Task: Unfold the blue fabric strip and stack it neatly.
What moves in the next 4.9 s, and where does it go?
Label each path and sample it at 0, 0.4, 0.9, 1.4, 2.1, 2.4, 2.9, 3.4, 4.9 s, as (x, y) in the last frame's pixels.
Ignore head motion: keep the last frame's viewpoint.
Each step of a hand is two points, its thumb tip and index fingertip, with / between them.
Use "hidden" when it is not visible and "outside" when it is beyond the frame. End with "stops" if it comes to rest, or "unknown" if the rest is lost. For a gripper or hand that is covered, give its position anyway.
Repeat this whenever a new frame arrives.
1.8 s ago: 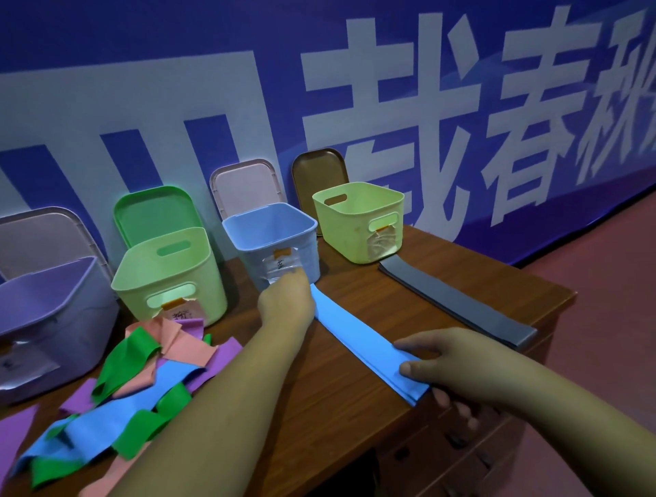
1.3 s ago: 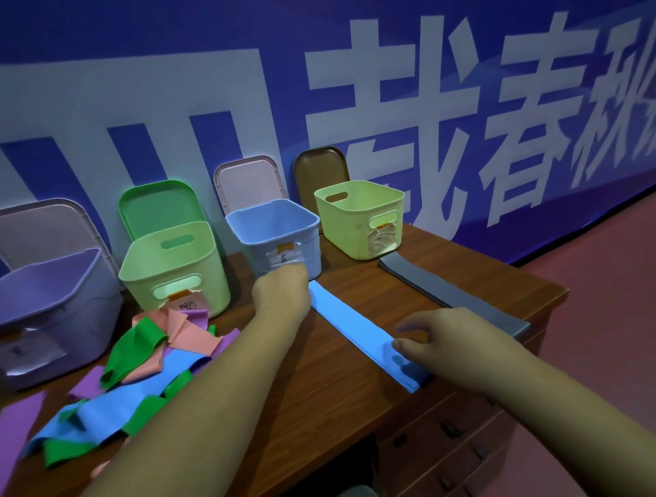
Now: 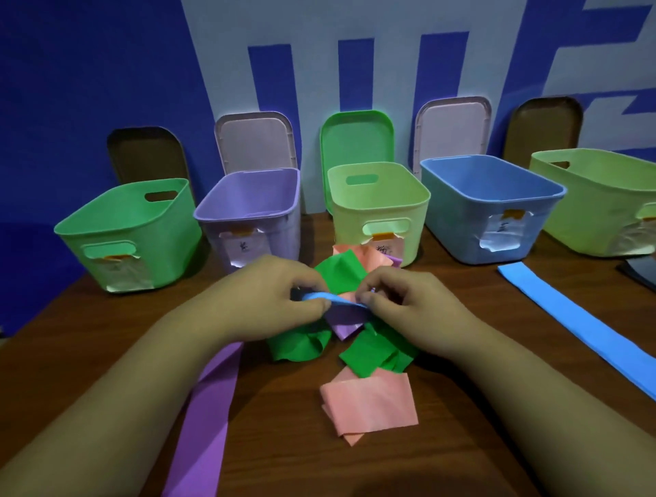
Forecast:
blue fabric strip: (330, 299) (331, 243) (338, 302) (335, 302) (357, 279) (371, 316) (362, 313) (387, 241) (527, 251)
left hand: (326, 300)/(329, 299) (310, 210)/(308, 235) (357, 265)/(375, 271) (351, 272)/(354, 295) (319, 255)/(309, 287) (370, 296)/(369, 298) (373, 278)/(373, 272) (375, 138)/(399, 115) (488, 132)/(493, 120)
right hand: (364, 297)/(365, 302) (377, 282)/(404, 320) (369, 276)/(352, 302) (363, 281)/(357, 314) (443, 250)/(431, 254) (437, 247)/(433, 253) (432, 244)/(429, 255) (415, 250)/(411, 265) outside

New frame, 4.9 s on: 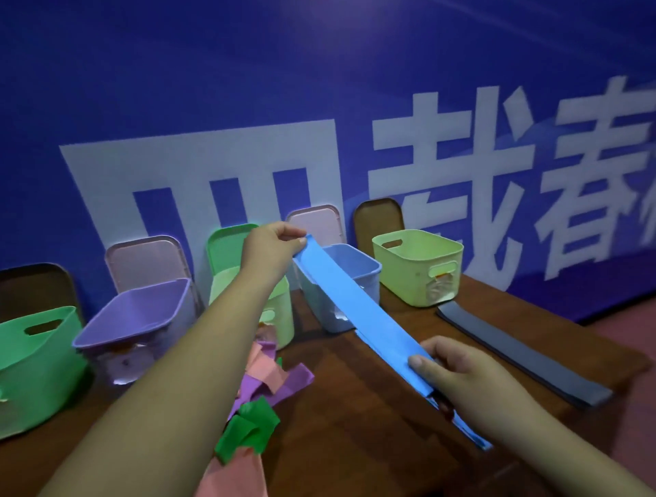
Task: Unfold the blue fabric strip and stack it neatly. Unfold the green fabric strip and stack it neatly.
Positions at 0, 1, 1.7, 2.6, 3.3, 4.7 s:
blue fabric strip: (364, 316) (426, 384) (420, 380) (410, 365) stops
green fabric strip: (218, 367) (218, 367) (218, 367) (219, 370) (215, 366) (195, 368)
left hand: (304, 243)/(305, 235) (366, 318)/(365, 323) (369, 322)/(365, 321) (218, 384)/(215, 360) (209, 388)/(213, 382) (159, 342)/(169, 353)
right hand: (411, 359)/(416, 376) (474, 406)/(476, 402) (461, 403)/(473, 385) (266, 377)/(274, 384) (225, 387)/(234, 385) (242, 369)/(243, 390)

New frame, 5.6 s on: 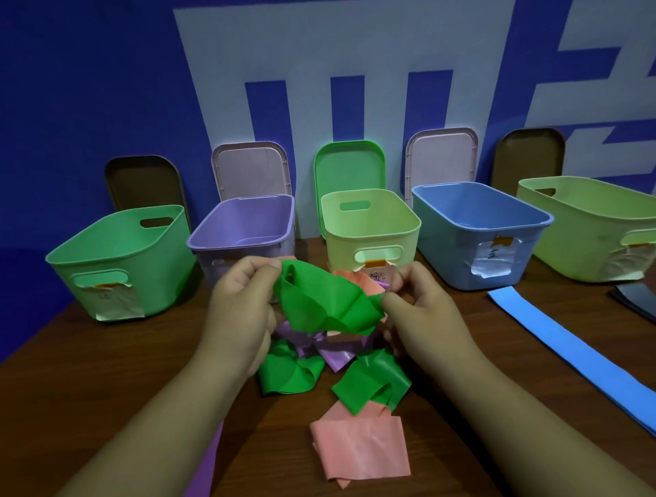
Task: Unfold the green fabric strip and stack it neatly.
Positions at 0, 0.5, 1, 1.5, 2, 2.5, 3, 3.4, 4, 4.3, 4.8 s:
green fabric strip: (326, 300) (324, 304) (322, 306) (335, 328) (364, 358) (355, 346) (348, 220) (364, 210) (302, 244) (253, 285) (99, 373)
left hand: (274, 266)/(286, 265) (286, 266)/(293, 265) (285, 263)/(286, 268) (288, 279)/(286, 288) (311, 284)/(322, 281) (317, 258)/(319, 283) (309, 55)/(295, 121) outside/(310, 75) (171, 129)/(200, 165) (112, 220)/(127, 227) outside
right hand: (379, 297)/(392, 298) (361, 318)/(350, 292) (354, 326)/(356, 324) (368, 314)/(368, 314) (359, 315)/(338, 294) (361, 315)/(340, 297) (372, 298)/(360, 295) (382, 288)/(358, 290) (368, 306)/(357, 292) (352, 305)/(349, 295) (220, 293)/(226, 276)

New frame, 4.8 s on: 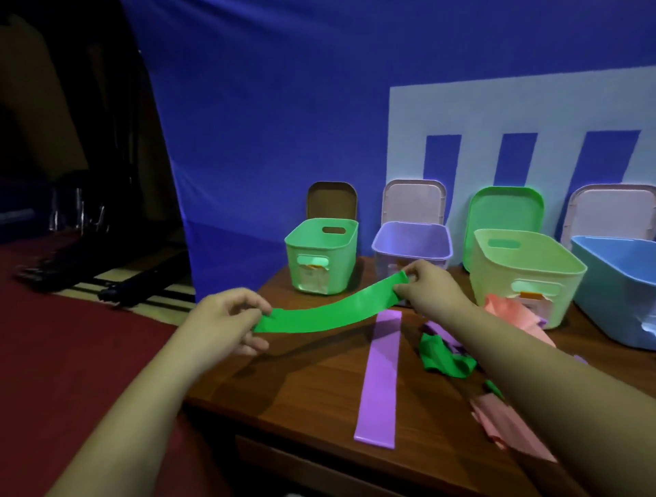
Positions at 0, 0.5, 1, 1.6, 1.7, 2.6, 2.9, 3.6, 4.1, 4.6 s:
green fabric strip: (333, 315) (284, 337) (277, 350) stops
green fabric strip: (446, 357) (446, 357) (446, 357) (446, 357) (446, 357) (451, 360) (450, 359) (447, 350) (430, 316) (446, 356)
left hand: (254, 314)/(269, 311) (229, 391)/(242, 381) (236, 414)/(247, 400) (348, 366)/(349, 369) (391, 360)/(391, 364) (443, 368)/(442, 354) (438, 373)/(439, 358) (438, 336)/(440, 340) (423, 276)/(425, 288) (467, 332)/(473, 329)
right hand: (398, 287)/(402, 276) (326, 282)/(324, 274) (308, 294)/(314, 292) (383, 301)/(381, 307) (425, 308)/(426, 314) (468, 360)/(489, 374) (468, 366)/(474, 377) (461, 363)/(477, 379) (469, 344)/(478, 371) (472, 341)/(482, 364)

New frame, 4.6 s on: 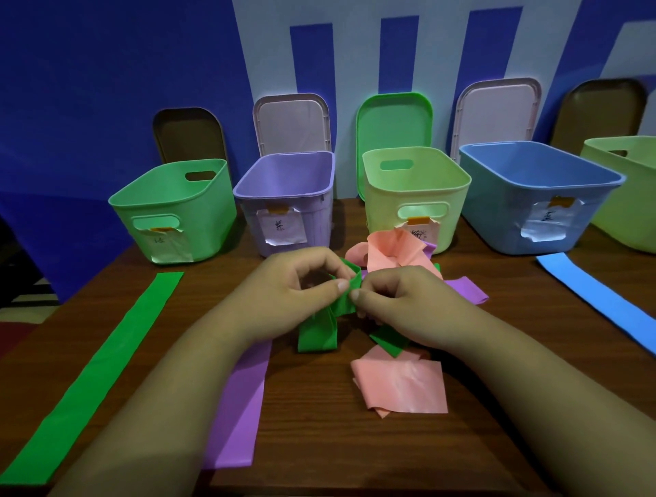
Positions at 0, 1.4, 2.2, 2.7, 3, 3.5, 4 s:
green fabric strip: (326, 316) (331, 327) (354, 340) (355, 336) (352, 317) (363, 286) (365, 189)
left hand: (344, 283)/(350, 279) (348, 296)/(354, 286) (323, 269)/(330, 306) (360, 335)/(359, 281) (352, 302)/(360, 268) (329, 232)/(334, 222) (349, 40)/(354, 30)
right hand: (353, 291)/(366, 316) (360, 293)/(355, 313) (402, 263)/(378, 271) (402, 244)/(384, 242) (407, 241)/(388, 238) (412, 239)/(393, 237) (392, 228)/(374, 243)

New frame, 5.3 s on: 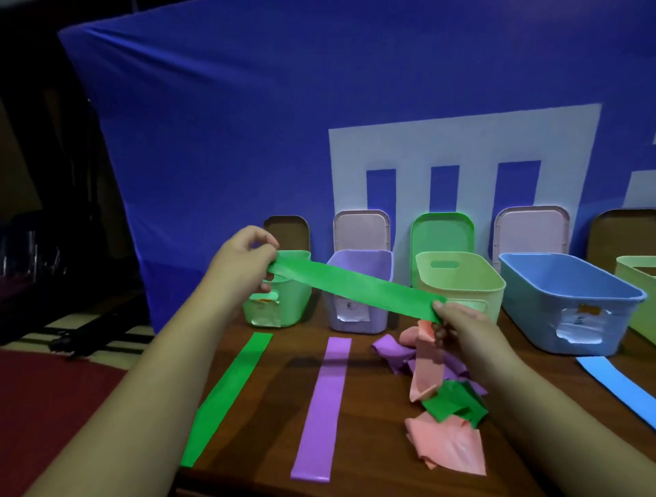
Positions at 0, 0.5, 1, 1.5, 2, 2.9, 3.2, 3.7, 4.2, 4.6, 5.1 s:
green fabric strip: (357, 287) (270, 356) (238, 388) (239, 393) (238, 395) (221, 384) (221, 384) (221, 384) (221, 384) (221, 384) hidden
green fabric strip: (455, 403) (455, 403) (455, 403) (455, 403) (455, 403) (455, 403) (463, 404) (446, 371) (435, 343) (430, 302) (420, 240)
left hand: (267, 256)/(279, 250) (176, 390)/(192, 376) (154, 464)/(170, 452) (168, 463)/(185, 451) (173, 464)/(184, 447) (392, 394)/(384, 400) (460, 410)/(455, 385) (441, 344)/(440, 349) (430, 303)/(435, 309) (410, 252)/(417, 252) (396, 185)/(403, 181)
right hand: (432, 304)/(426, 317) (326, 311)/(329, 325) (266, 326)/(278, 334) (255, 331)/(267, 334) (257, 333)/(268, 333) (409, 329)/(412, 339) (481, 373)/(480, 383) (460, 382)/(476, 388) (441, 369)/(444, 380) (437, 303)/(453, 319) (419, 264)/(446, 261)

